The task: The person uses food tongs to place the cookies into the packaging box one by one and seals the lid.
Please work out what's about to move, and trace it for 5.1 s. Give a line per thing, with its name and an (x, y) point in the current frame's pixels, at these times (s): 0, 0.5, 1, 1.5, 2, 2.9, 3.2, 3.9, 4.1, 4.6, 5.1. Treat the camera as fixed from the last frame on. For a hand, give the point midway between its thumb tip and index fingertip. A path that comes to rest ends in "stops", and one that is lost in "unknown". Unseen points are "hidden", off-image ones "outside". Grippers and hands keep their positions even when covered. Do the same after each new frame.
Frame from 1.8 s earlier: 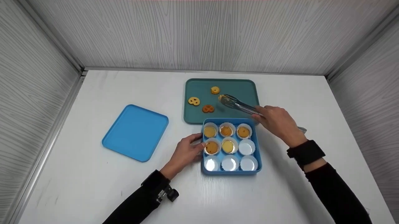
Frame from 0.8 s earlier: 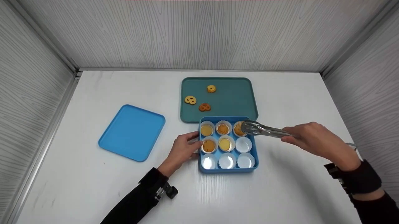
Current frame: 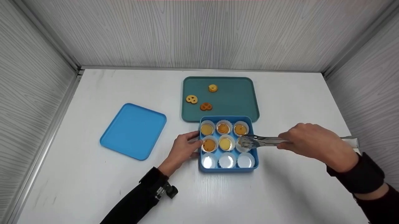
metal food tongs: (284, 142) (279, 142) (284, 136) (276, 123) (257, 103) (241, 97) (239, 97) (238, 98) (240, 98) (247, 103) (251, 113)
round yellow cookie: (213, 88) (213, 88) (213, 88) (213, 88) (213, 88) (213, 88) (214, 87) (214, 87) (216, 85) (220, 87) (220, 96)
right hand: (278, 146) (273, 147) (276, 140) (268, 122) (250, 102) (234, 93) (232, 93) (231, 97) (233, 96) (238, 101) (240, 110)

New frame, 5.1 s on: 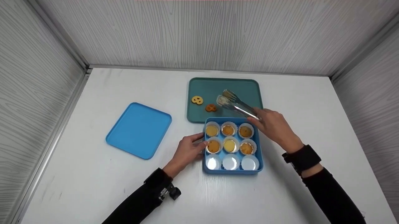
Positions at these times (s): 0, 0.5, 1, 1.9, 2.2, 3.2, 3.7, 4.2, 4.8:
metal food tongs: (257, 116) (260, 129) (263, 139) (256, 157) (254, 157) (256, 137) (253, 112) (248, 107) (244, 107)
round yellow cookie: (226, 98) (225, 112) (225, 126) (215, 159) (213, 163) stops
right hand: (246, 112) (249, 125) (252, 138) (247, 156) (245, 157) (249, 137) (245, 112) (239, 107) (236, 107)

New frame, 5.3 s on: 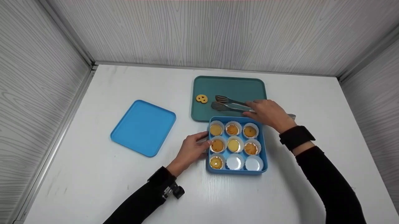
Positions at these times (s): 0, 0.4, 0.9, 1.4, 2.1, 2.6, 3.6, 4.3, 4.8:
metal food tongs: (251, 108) (255, 107) (262, 113) (269, 125) (274, 143) (279, 155) (277, 159) (272, 147) (257, 113)
brown pretzel cookie: (219, 103) (223, 99) (227, 103) (231, 113) (233, 135) (236, 152) (234, 161) stops
right hand: (242, 107) (246, 106) (252, 112) (259, 125) (265, 143) (271, 154) (267, 159) (263, 147) (247, 112)

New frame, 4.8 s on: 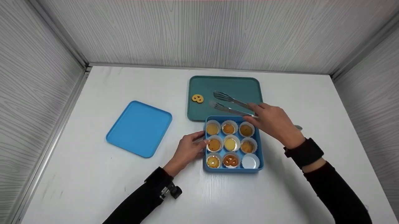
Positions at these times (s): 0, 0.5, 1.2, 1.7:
metal food tongs: (252, 111) (233, 106) (227, 102) (226, 102)
right hand: (243, 111) (225, 105) (220, 102) (221, 101)

